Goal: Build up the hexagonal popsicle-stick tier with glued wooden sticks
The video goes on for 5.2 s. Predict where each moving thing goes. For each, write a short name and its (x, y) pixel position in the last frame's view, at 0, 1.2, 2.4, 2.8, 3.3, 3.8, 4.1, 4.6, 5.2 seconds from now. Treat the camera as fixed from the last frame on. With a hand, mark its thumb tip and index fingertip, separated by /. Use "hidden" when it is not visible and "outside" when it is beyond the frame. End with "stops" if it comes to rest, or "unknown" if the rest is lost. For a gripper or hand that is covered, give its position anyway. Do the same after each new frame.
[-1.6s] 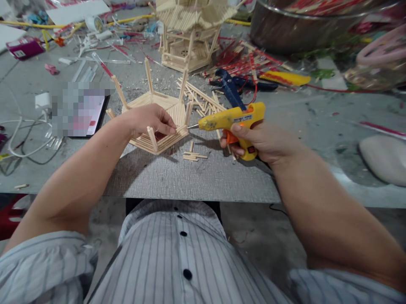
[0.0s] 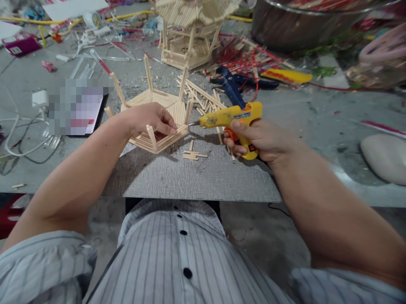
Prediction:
right hand: (228, 124)/(230, 138) (228, 124)/(231, 138) (230, 122)/(231, 136) (229, 121)/(232, 136) (230, 122)/(232, 135) (229, 122)/(230, 133) (232, 122)/(229, 133) (234, 119)/(223, 127) (234, 120)/(222, 128)

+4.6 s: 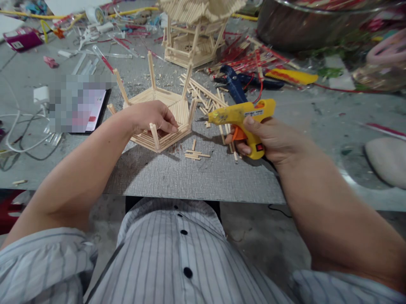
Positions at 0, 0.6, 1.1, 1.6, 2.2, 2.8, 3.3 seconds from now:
yellow hot glue gun: (247, 116) (247, 116) (247, 116) (247, 116) (246, 116) (236, 128) (228, 136)

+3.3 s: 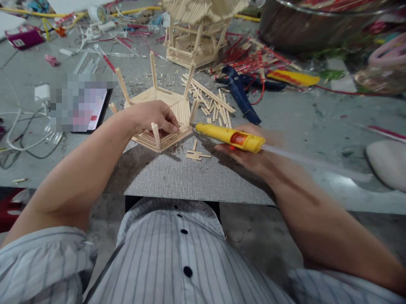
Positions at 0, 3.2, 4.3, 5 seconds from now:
yellow hot glue gun: (230, 137) (227, 147) (212, 144) (226, 143)
right hand: (213, 147)/(223, 143) (210, 158)/(216, 150) (195, 157)/(204, 153) (203, 156)/(207, 150)

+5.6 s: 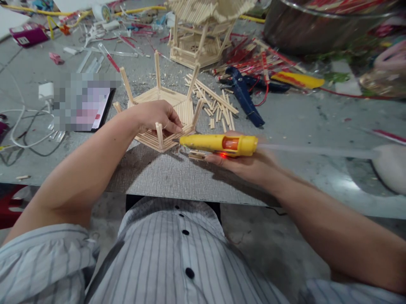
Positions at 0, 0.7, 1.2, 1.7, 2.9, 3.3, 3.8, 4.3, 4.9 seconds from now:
yellow hot glue gun: (220, 144) (206, 145) (207, 145) (207, 145) hidden (261, 123) (261, 123) (261, 123) (264, 116)
right hand: (201, 158)/(208, 153) (191, 160)/(202, 153) stops

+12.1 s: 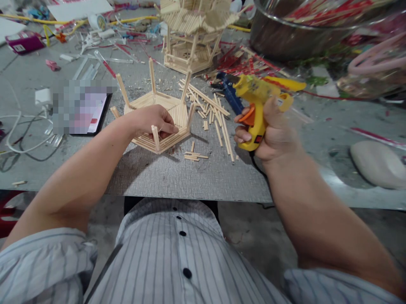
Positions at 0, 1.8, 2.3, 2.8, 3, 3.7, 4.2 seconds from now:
yellow hot glue gun: (259, 99) hidden (258, 80) (253, 84) stops

